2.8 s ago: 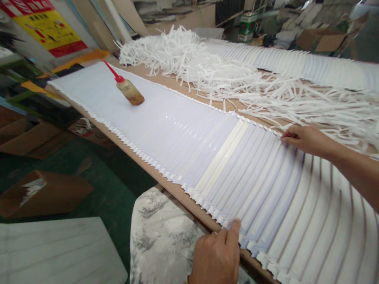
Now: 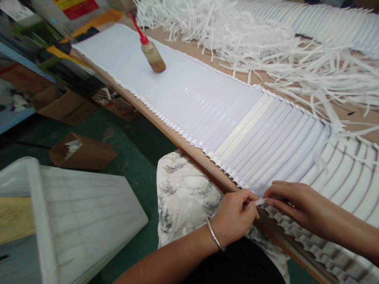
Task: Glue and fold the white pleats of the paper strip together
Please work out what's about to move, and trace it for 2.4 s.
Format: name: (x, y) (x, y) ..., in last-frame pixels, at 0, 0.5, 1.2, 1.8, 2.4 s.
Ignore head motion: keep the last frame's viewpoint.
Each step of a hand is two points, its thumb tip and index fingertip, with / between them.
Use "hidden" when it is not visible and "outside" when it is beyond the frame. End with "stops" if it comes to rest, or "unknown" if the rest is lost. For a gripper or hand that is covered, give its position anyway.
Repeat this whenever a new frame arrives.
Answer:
thin white paper strip: (308, 167) (288, 154) (284, 152) (277, 143) (272, 145)
left hand: (256, 208)/(261, 211) (240, 196)/(243, 201) (240, 195)/(246, 178) (236, 194)/(245, 179) (232, 193)/(244, 178)
right hand: (264, 201)/(265, 207) (257, 172)/(262, 175) (260, 168)/(264, 170) (286, 132)/(288, 135) (299, 118)/(299, 120)

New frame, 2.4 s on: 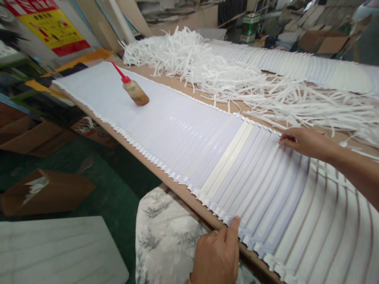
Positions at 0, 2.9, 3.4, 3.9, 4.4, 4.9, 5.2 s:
thin white paper strip: hidden (356, 157) (330, 191) (298, 232) (287, 216) (262, 198) (263, 196)
right hand: (280, 143)/(281, 144) (374, 163)/(363, 168) unknown

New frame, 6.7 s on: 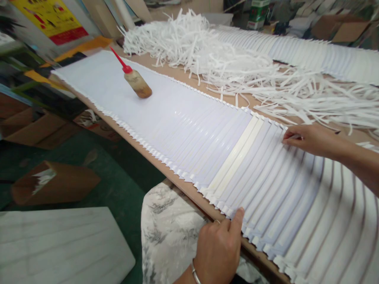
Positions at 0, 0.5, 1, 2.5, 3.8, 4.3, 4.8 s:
thin white paper strip: hidden hidden hidden hidden (263, 214) (255, 195) (255, 191)
left hand: (231, 229)/(242, 209) (228, 229)/(241, 209) (228, 229)/(241, 210) (275, 245)/(279, 250) (243, 227)/(243, 236) (232, 231)/(238, 220) (232, 225)/(238, 206)
right hand: (283, 142)/(285, 142) (286, 134)/(287, 135) (284, 135)/(285, 136) (367, 228)/(355, 213) (250, 213)/(258, 216) (246, 198)/(253, 199) (245, 196)/(250, 195)

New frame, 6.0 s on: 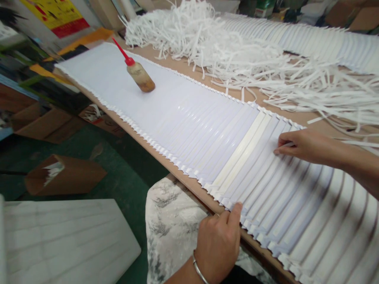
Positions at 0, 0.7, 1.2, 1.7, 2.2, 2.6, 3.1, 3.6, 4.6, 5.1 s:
thin white paper strip: (264, 166) (263, 161) (263, 160) (248, 161) hidden hidden hidden hidden hidden hidden
thin white paper strip: hidden hidden hidden (316, 117) (337, 162) (244, 271) (224, 263) (290, 244) (256, 186) (254, 185)
left hand: (230, 223)/(240, 205) (226, 223)/(239, 205) (227, 222)/(240, 206) (212, 217)/(224, 210) (196, 223)/(208, 218) (226, 273)/outside (221, 261)/(230, 283) (260, 239)/(271, 244) (232, 229)/(238, 211) (233, 218)/(237, 198)
right hand: (274, 151)/(282, 151) (288, 126)/(291, 129) (291, 116)/(292, 117) (308, 107)/(312, 110) (340, 166)/(347, 166) (255, 269)/(280, 282) (222, 260)/(235, 267) (264, 231)/(268, 228) (247, 189)/(252, 190) (246, 189)/(251, 190)

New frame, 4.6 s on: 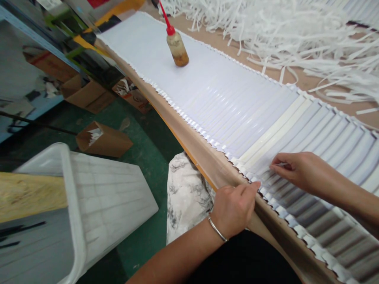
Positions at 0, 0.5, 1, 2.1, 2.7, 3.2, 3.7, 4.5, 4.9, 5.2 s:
thin white paper strip: (283, 164) (281, 164) (291, 148) (286, 139) (284, 139) (288, 144) hidden hidden hidden hidden
thin white paper strip: hidden hidden hidden hidden hidden (354, 81) (311, 192) (279, 159) (281, 159) (287, 146)
left hand: (252, 196)/(260, 184) (252, 190)/(258, 174) (248, 191)/(256, 175) (237, 193)/(253, 176) (238, 192)/(252, 175) (245, 197)/(262, 184) (289, 200)/(290, 192) (250, 190)/(256, 182) (250, 186)/(254, 170) (249, 186)/(253, 171)
right hand: (270, 168)/(274, 171) (269, 168)/(272, 171) (309, 133)/(315, 137) (320, 112)/(323, 115) (326, 104)/(329, 108) (338, 80)/(340, 83) (307, 199)/(309, 205) (264, 164)/(267, 166) (262, 164)/(267, 167) (293, 140)/(298, 141)

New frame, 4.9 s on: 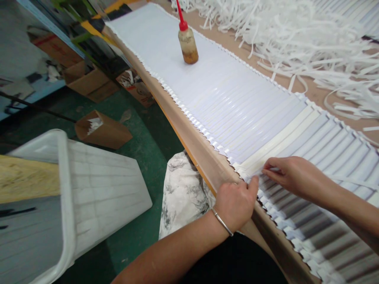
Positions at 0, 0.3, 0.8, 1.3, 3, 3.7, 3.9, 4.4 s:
thin white paper strip: (284, 169) (292, 156) (287, 147) (282, 149) hidden hidden hidden hidden
thin white paper strip: hidden hidden hidden hidden (324, 197) (277, 171) (276, 163) (278, 158)
left hand: (250, 193)/(256, 177) (248, 193)/(254, 178) (241, 193)/(252, 177) (237, 192)/(250, 178) (273, 211)/(279, 216) (254, 188)/(254, 194) (246, 186)/(248, 192) (246, 188)/(252, 176)
right hand: (264, 172)/(268, 175) (298, 151)/(302, 152) (311, 127)/(316, 129) (316, 122)/(318, 125) unknown

